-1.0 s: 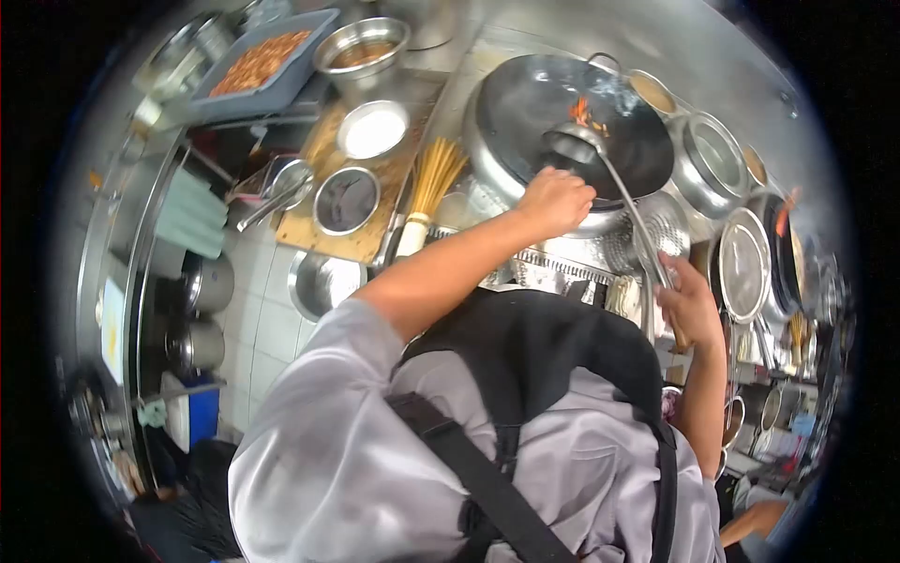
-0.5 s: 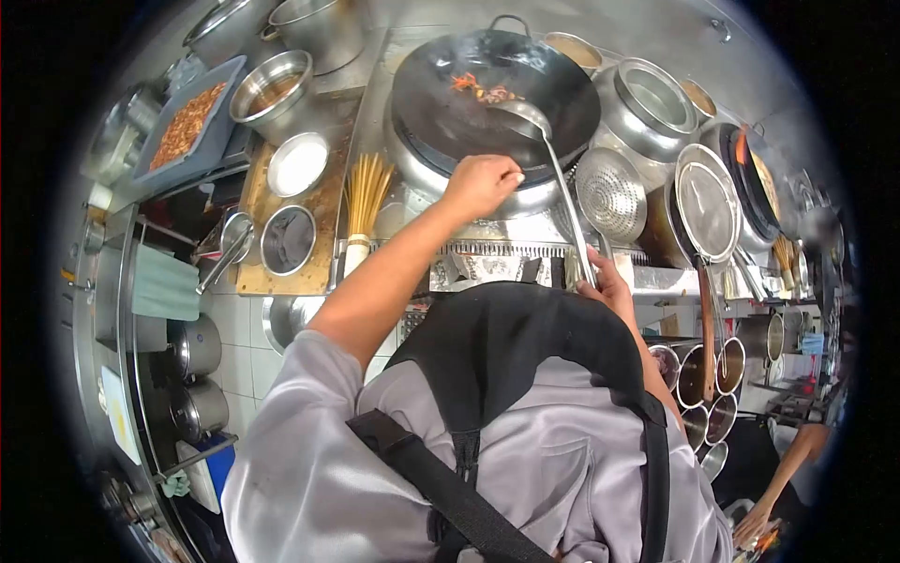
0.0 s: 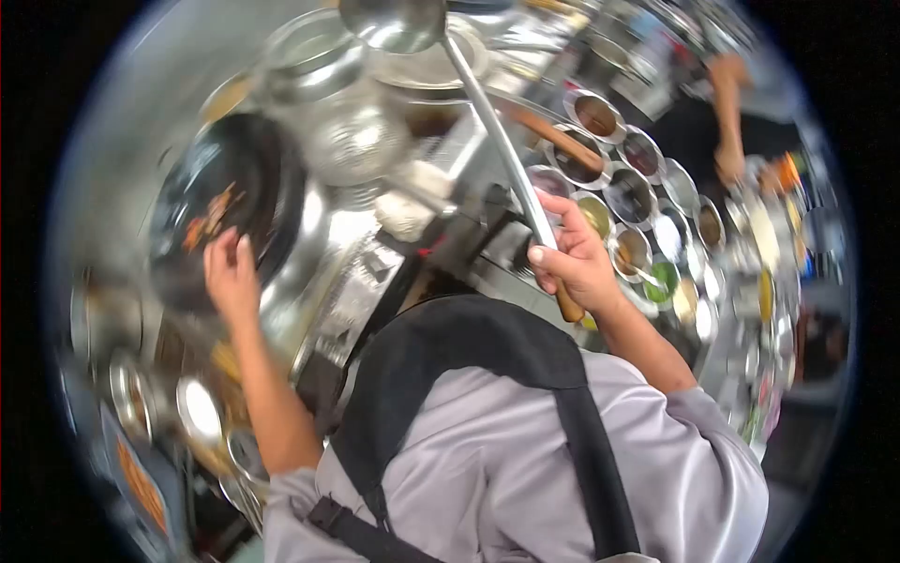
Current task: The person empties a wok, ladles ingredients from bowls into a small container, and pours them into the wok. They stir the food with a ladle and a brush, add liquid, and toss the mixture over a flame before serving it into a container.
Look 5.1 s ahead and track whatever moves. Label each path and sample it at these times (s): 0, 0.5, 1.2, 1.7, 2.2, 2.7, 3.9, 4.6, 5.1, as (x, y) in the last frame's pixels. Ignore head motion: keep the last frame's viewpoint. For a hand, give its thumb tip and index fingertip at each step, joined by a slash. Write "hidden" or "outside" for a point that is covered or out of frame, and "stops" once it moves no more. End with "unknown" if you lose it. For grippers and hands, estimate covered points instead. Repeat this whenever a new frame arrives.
long-handled steel ladle: (481, 106) (699, 231) (694, 207) (431, 120) (254, 170) (280, 190) (261, 201) (282, 195) (263, 153)
black wok: (218, 214) (218, 214) (218, 214) (218, 214) (218, 214) (218, 214) (207, 220) (203, 223) (197, 235)
left hand: (241, 239)/(234, 231) (288, 247)/(273, 231) (286, 250)/(266, 232) (290, 263)/(268, 242) (393, 337)/(388, 319) (447, 264)/(428, 244) (262, 255)/(247, 245) (278, 269)/(276, 281) (339, 350)/(329, 341)
right hand: (535, 255)/(532, 198) (667, 313)/(683, 288) (691, 264)/(692, 249) (542, 268)/(531, 207) (305, 205)/(299, 172) (344, 177)/(304, 171) (299, 211)/(285, 194) (366, 233)/(342, 203) (310, 188)/(301, 162)

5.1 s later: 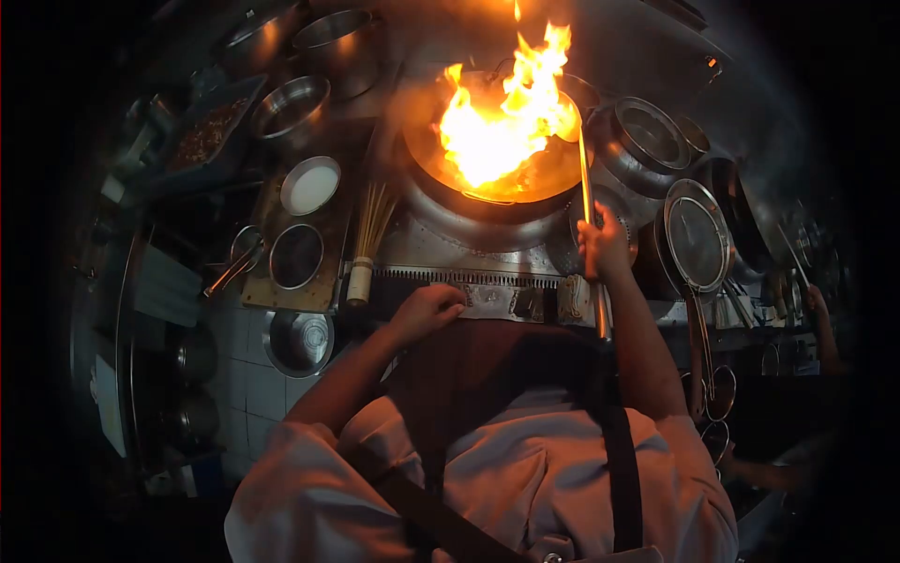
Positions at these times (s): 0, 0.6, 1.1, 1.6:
long-handled steel ladle: (584, 169) (532, 172) (533, 163) (527, 165)
left hand: (461, 310)/(463, 298) (407, 341)/(407, 333) (417, 336)/(418, 329) (418, 336)/(420, 328)
right hand: (578, 224)/(588, 204) (546, 221)/(547, 207) (537, 204)/(540, 190) (552, 220)/(550, 192)

